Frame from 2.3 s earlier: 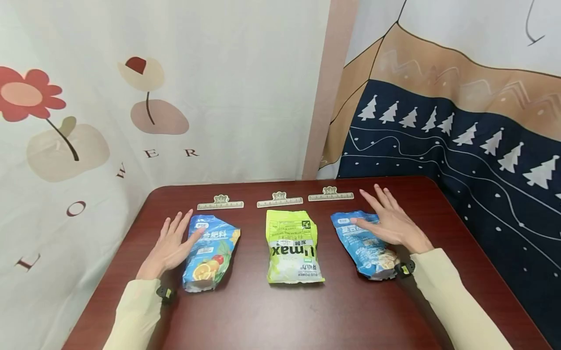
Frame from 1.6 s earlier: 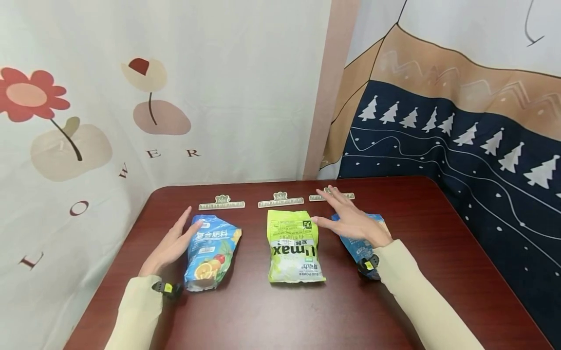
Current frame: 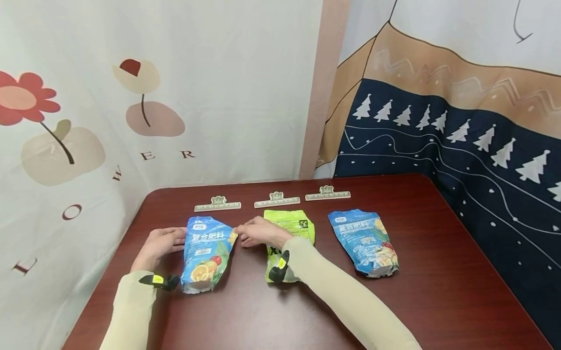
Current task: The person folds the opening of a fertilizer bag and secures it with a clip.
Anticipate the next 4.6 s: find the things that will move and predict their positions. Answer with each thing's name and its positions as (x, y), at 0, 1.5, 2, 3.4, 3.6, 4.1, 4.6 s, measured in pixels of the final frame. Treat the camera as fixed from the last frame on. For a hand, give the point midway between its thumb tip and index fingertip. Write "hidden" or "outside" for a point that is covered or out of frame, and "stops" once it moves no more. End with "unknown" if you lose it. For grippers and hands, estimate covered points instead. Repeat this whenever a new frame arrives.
blue fertilizer bag: (208, 254) (207, 248) (209, 242) (214, 232) stops
left hand: (177, 231) (175, 226) (174, 218) (169, 213) (169, 214) (170, 218) (167, 221)
right hand: (229, 232) (224, 227) (226, 219) stops

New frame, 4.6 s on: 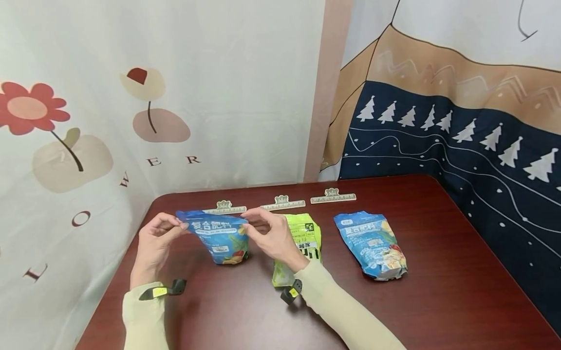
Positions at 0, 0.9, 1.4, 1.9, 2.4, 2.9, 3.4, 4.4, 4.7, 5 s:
blue fertilizer bag: (220, 236) (221, 236) (222, 236) (224, 240) (225, 244) stops
left hand: (174, 226) (187, 225) (188, 224) (190, 226) (190, 227) (199, 226) (208, 226) stops
right hand: (233, 224) (232, 226) (231, 227) (232, 227) (232, 228) (229, 227) (216, 227) stops

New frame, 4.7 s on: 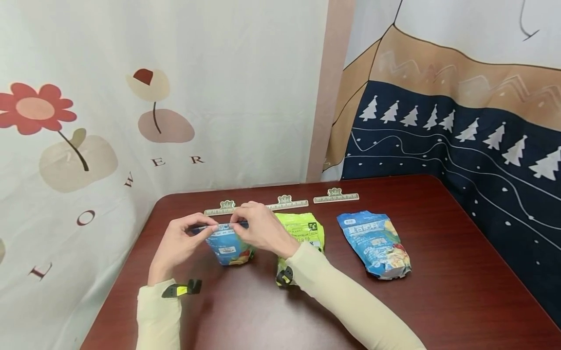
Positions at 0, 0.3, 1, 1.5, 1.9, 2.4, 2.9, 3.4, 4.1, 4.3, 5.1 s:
left hand: (209, 227) (209, 227) (204, 228) (208, 230) (204, 230) (198, 230) (192, 231) (191, 232) (191, 222) (192, 214) (212, 200)
right hand: (223, 226) (223, 226) (230, 226) (235, 225) (236, 226) (239, 226) (242, 226) stops

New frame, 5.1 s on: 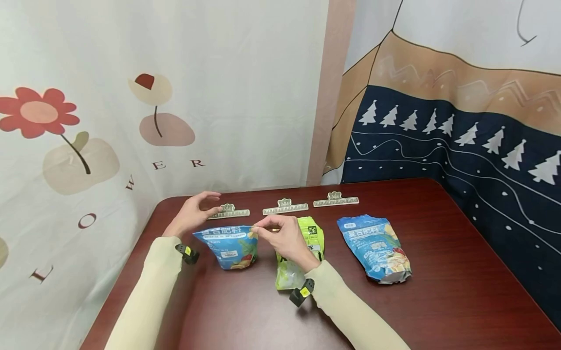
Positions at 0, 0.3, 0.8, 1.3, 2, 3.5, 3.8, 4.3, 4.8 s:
pale bag clip with crown-shaped handle: (228, 213) (228, 213) (231, 212) (231, 212) (230, 213) (214, 203) (212, 202) (215, 202) (219, 209)
left hand: (212, 203) (220, 207) (223, 209) (222, 210) (219, 208) (200, 199) (196, 197) (197, 198) (199, 205)

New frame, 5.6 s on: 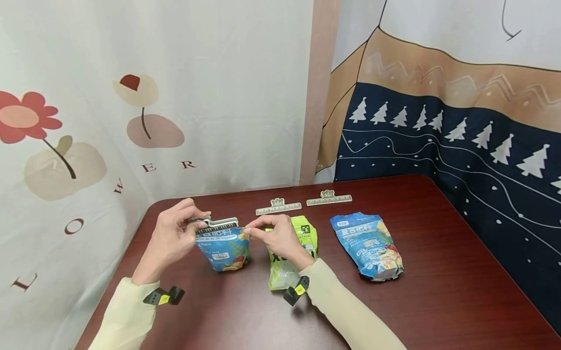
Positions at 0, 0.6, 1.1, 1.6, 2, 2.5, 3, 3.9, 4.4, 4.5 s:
pale bag clip with crown-shaped handle: (216, 226) (220, 228) (224, 229) (226, 231) (226, 232) (227, 232) (221, 232) (215, 232) (215, 229) (215, 227)
left hand: (195, 223) (201, 226) (206, 227) (207, 229) (208, 231) (211, 230) (211, 228) (183, 235) (184, 231) (184, 229)

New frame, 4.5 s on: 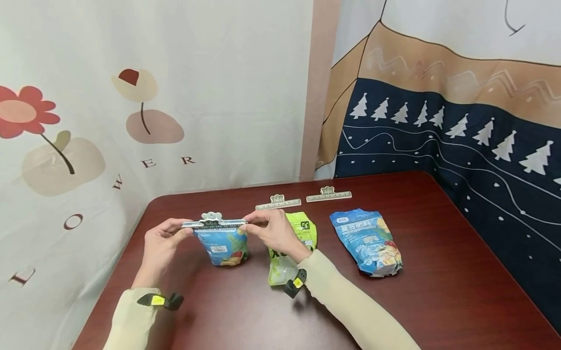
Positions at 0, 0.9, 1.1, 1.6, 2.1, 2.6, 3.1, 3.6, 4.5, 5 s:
blue fertilizer bag: (222, 245) (214, 248) (213, 250) (215, 255) stops
left hand: (184, 225) (183, 220) (185, 222) (191, 229) (191, 234) (188, 231) (200, 214) (226, 205) (259, 222) (268, 229)
right hand: (231, 227) (228, 219) (228, 220) (233, 228) (234, 231) (232, 227) (249, 211) (282, 202) (301, 225) (300, 228)

